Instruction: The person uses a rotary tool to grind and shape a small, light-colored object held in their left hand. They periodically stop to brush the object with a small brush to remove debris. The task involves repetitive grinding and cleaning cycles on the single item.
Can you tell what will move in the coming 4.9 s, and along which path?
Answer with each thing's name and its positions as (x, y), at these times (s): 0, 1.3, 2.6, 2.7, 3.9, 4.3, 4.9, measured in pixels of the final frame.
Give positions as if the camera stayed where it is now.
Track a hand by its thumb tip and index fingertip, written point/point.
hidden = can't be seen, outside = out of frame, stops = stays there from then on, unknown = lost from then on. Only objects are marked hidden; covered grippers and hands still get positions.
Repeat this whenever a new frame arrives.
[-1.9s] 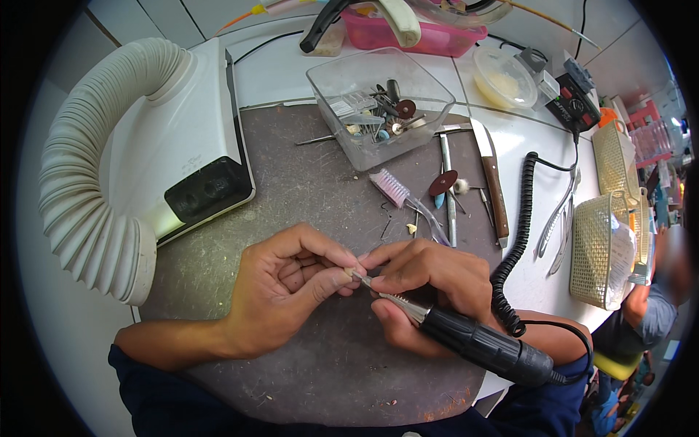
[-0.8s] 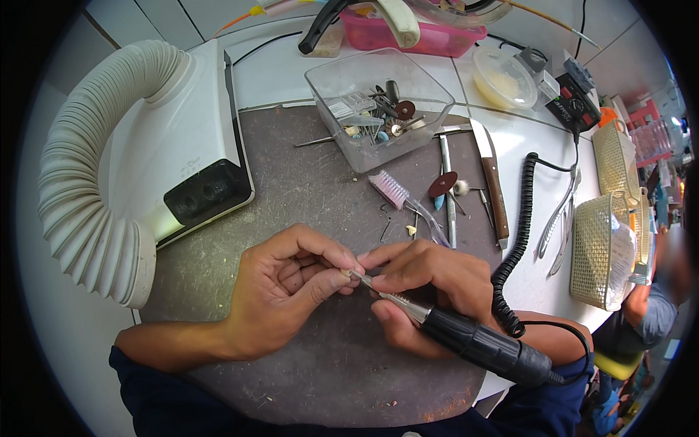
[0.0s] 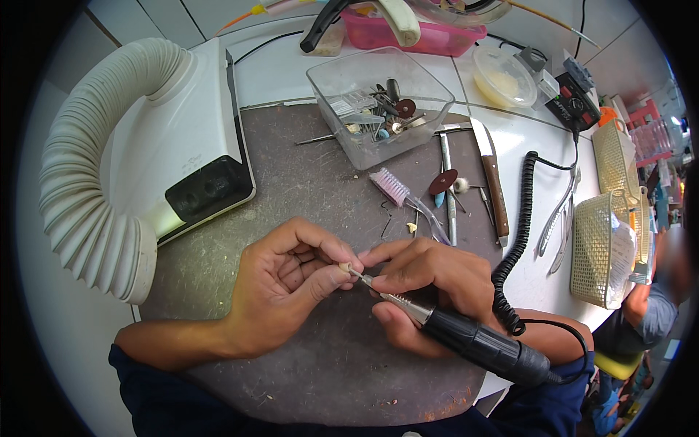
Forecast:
small cream-colored dental crown: (345, 268) (349, 266) (353, 247) (354, 251) (340, 251) (344, 260) (351, 267)
left hand: (343, 274)/(341, 255) (345, 267)/(350, 255) (346, 254)/(355, 239) (345, 256)/(352, 242) (333, 260)/(336, 240) (337, 264)/(341, 247) (345, 273)/(347, 255)

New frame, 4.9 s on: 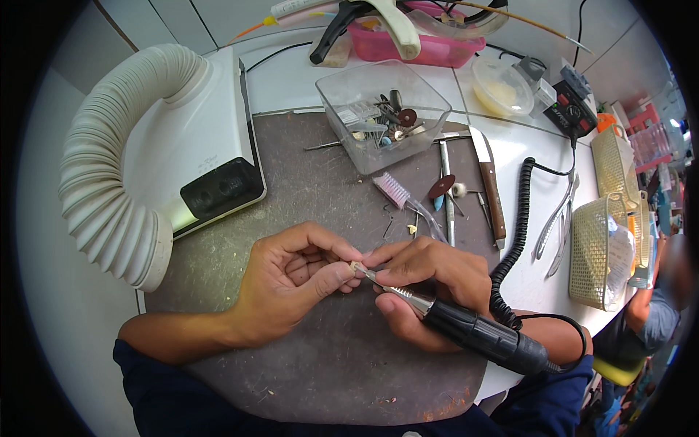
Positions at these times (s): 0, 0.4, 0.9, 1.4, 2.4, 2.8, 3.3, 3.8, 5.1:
black rotary tool handpiece: (464, 329) (463, 331) (457, 332) (457, 333) (459, 335) (461, 331) (458, 336) (460, 332) (468, 313)

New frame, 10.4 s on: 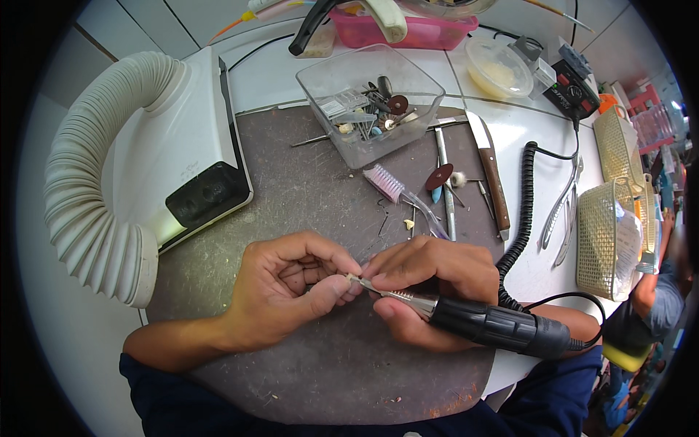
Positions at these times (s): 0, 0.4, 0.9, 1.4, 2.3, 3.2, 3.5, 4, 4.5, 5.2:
black rotary tool handpiece: (475, 322) (468, 331) (476, 321) (494, 307) (532, 170) (541, 173) stops
small cream-colored dental crown: (351, 277) (353, 280) (355, 281) (349, 249) (359, 258) (355, 249) (356, 245) (336, 228) (344, 233) (348, 235)
purple toothbrush with pink bristles: (427, 210) (427, 210) (427, 210) (427, 210) (427, 210) (464, 249) (423, 273) (465, 238) (451, 257) (488, 315)
left hand: (343, 285)/(348, 267) (346, 287)/(350, 268) (348, 286)/(352, 268) (344, 256)/(352, 244) (351, 263)/(355, 244) (348, 258)/(352, 238) (347, 252)/(347, 239) (336, 237)/(338, 224) (339, 243)/(339, 219) (342, 246)/(329, 192)
right hand: (380, 305)/(385, 283) (376, 310)/(383, 288) (383, 305)/(388, 284) (415, 277)/(418, 255) (525, 198)/(540, 183) (491, 261)/(490, 247) (465, 282)/(457, 257) (492, 262)/(489, 231) (494, 269)/(484, 244) (496, 300)/(502, 279)

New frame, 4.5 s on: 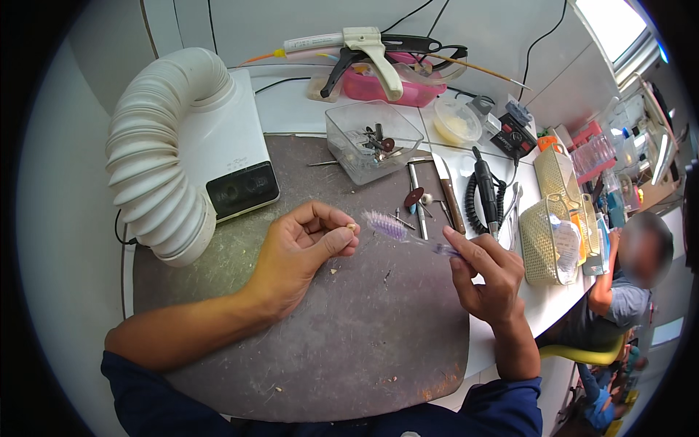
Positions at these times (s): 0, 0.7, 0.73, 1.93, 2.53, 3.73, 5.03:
black rotary tool handpiece: (487, 196) (487, 196) (487, 196) (487, 196) (487, 196) (487, 196) (471, 299)
small cream-colored dental crown: (353, 227) (353, 232) (354, 232) (351, 230) (352, 227) (347, 234) (376, 265)
purple toothbrush with pink bristles: (428, 245) (462, 275) (475, 284) (453, 256) (428, 248) (395, 255) (400, 249)
left hand: (350, 233)/(348, 219) (351, 238)/(338, 201) (352, 238)/(338, 201) (351, 236)/(354, 219) (348, 227)/(353, 221) (343, 231)/(346, 224) (371, 267)/(375, 255)
right hand: (458, 257)/(451, 231) (464, 274)/(467, 247) (469, 277)/(478, 252) (465, 268)/(462, 241) (449, 261)/(445, 239) (423, 266)/(430, 245) (419, 282)/(410, 265)

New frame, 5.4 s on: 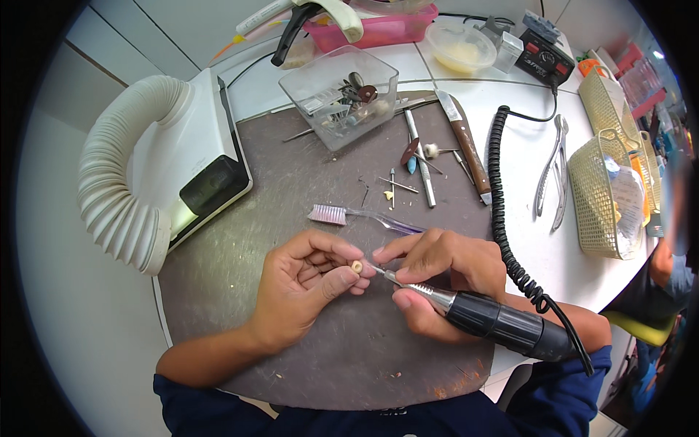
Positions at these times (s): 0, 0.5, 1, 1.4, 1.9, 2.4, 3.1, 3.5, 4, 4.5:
black rotary tool handpiece: (486, 318) (479, 320) (472, 316) (470, 315) (466, 313) (483, 313) (473, 311) (473, 313) (474, 312) (478, 316)
right hand: (399, 297)/(410, 273) (393, 301)/(403, 280) (388, 301)/(392, 279) (387, 298)/(389, 275) (384, 293)/(385, 271) (398, 296)/(399, 275) (391, 292)/(389, 271) (390, 294)/(391, 273) (390, 293)/(392, 273) (396, 294)/(398, 273)

